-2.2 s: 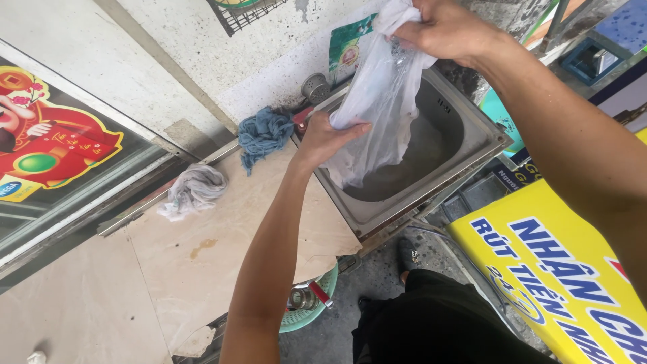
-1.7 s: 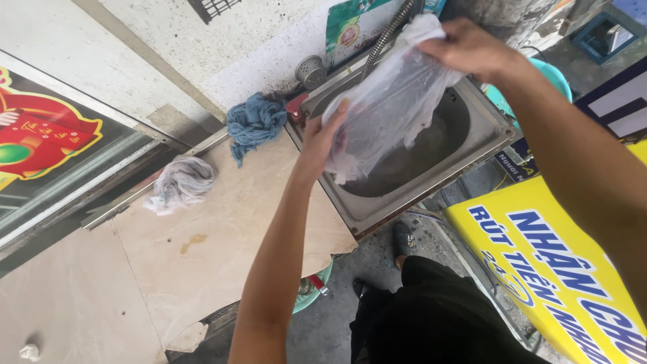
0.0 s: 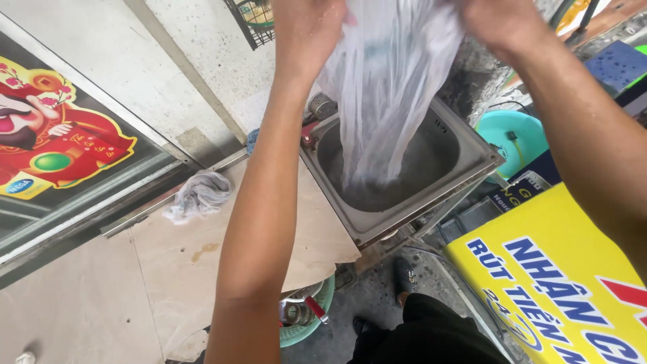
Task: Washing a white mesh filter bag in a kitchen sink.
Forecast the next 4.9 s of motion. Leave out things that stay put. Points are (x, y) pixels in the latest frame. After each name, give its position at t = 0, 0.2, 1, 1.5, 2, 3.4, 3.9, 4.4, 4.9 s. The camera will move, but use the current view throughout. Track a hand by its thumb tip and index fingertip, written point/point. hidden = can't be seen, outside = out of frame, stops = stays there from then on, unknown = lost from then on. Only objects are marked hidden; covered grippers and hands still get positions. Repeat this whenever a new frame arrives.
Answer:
white mesh filter bag: (388, 76) (380, 100) (452, 70) (429, 91) (422, 125) (254, 192) (160, 213) (232, 181) (232, 181)
white mesh filter bag: hidden hidden hidden (371, 162) (371, 162) (371, 162) (370, 164) (387, 166) (411, 125)
left hand: outside outside/(372, 3) (379, 75)/(400, 73) (394, 98)/(394, 92) (398, 125)/(397, 120) (291, 193)/(283, 176) (226, 212)/(181, 194) (392, 182)/(381, 159) (395, 130)/(380, 132)
right hand: (434, 16)/(429, 19) (391, 56)/(382, 38) (455, 15)/(438, 15) (419, 108)/(417, 86) (413, 121)/(399, 112) (286, 169)/(278, 168) (371, 166)/(372, 163) (394, 168)/(396, 167) (423, 96)/(417, 91)

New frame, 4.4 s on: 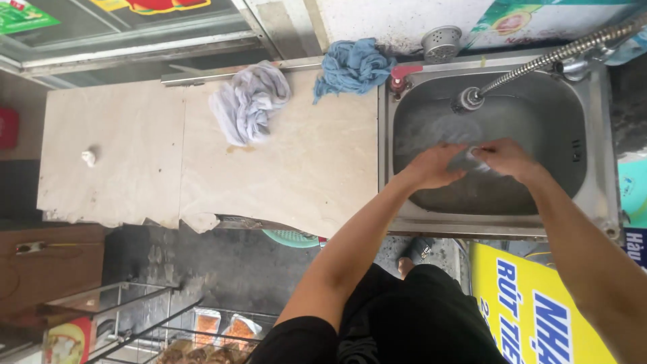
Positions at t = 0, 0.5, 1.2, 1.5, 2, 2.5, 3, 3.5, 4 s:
white mesh filter bag: (467, 150) (546, 138) (617, 100) (613, 69) (634, 72) (593, 60) (568, 96) (597, 100) (565, 116)
left hand: (461, 174)/(466, 141) (516, 128)/(493, 118) (554, 62)/(555, 64) (556, 15)/(547, 22) (574, 41)/(565, 37) outside outside (513, 29)/(511, 29) (634, 59)/(637, 17)
right hand: (473, 155)/(475, 152) (593, 106)/(590, 92) outside outside outside outside (604, 76)/(611, 73) outside (613, 89)/(617, 59)

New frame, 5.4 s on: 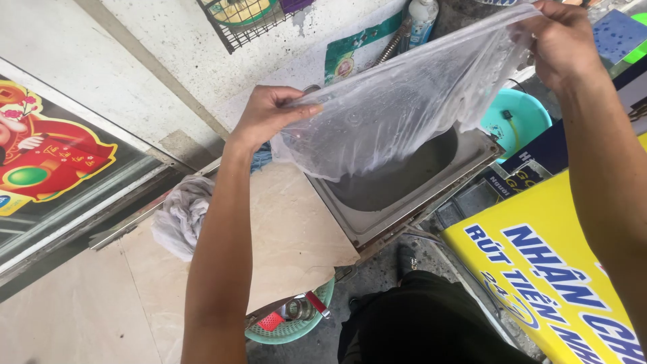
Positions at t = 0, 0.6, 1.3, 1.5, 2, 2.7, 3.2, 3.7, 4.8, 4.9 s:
white mesh filter bag: (399, 106) (362, 136) (363, 138) (366, 135) (383, 133) (397, 124) (405, 169) (379, 184) (417, 97) (419, 93)
left hand: (315, 114)/(312, 106) (338, 86)/(341, 80) (347, 125)/(348, 112) (345, 101)/(353, 109) (316, 67)/(327, 71) (322, 105)/(322, 112) (370, 159)/(365, 168) (365, 186)/(360, 185) (365, 105)/(361, 104) (377, 119)/(373, 114)
right hand: (521, 18)/(519, 15) (378, 87)/(363, 65) (368, 73)/(368, 86) (381, 67)/(385, 83) (445, 99)/(442, 86) (475, 84)/(475, 71) (414, 155)/(425, 158) (393, 175)/(393, 172) (460, 28)/(452, 31) (461, 14)/(454, 19)

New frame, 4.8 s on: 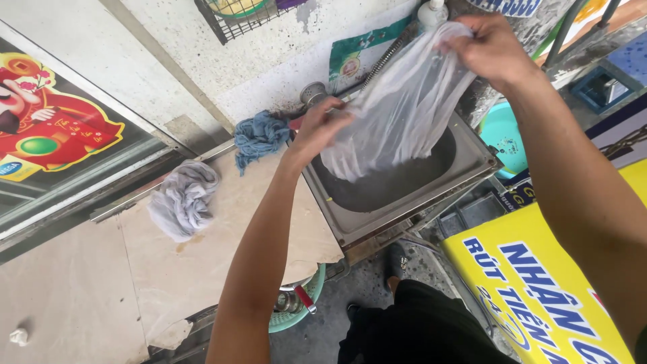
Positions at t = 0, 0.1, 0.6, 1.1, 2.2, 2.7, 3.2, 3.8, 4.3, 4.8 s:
white mesh filter bag: (399, 109) (402, 105) (399, 104) (396, 97) (387, 99) (395, 98) (385, 107) (364, 138) (358, 138) (357, 131)
left hand: (347, 111)/(345, 110) (357, 127)/(356, 121) (358, 144)/(350, 135) (357, 137)/(347, 131) (345, 132)/(343, 126) (348, 134)/(349, 128) (353, 131)/(352, 128) (360, 136)/(358, 133) (356, 131)/(358, 124) (352, 121)/(356, 111)
right hand: (446, 45)/(439, 47) (448, 31)/(441, 35) (447, 18)/(439, 29) (440, 11)/(442, 26) unknown

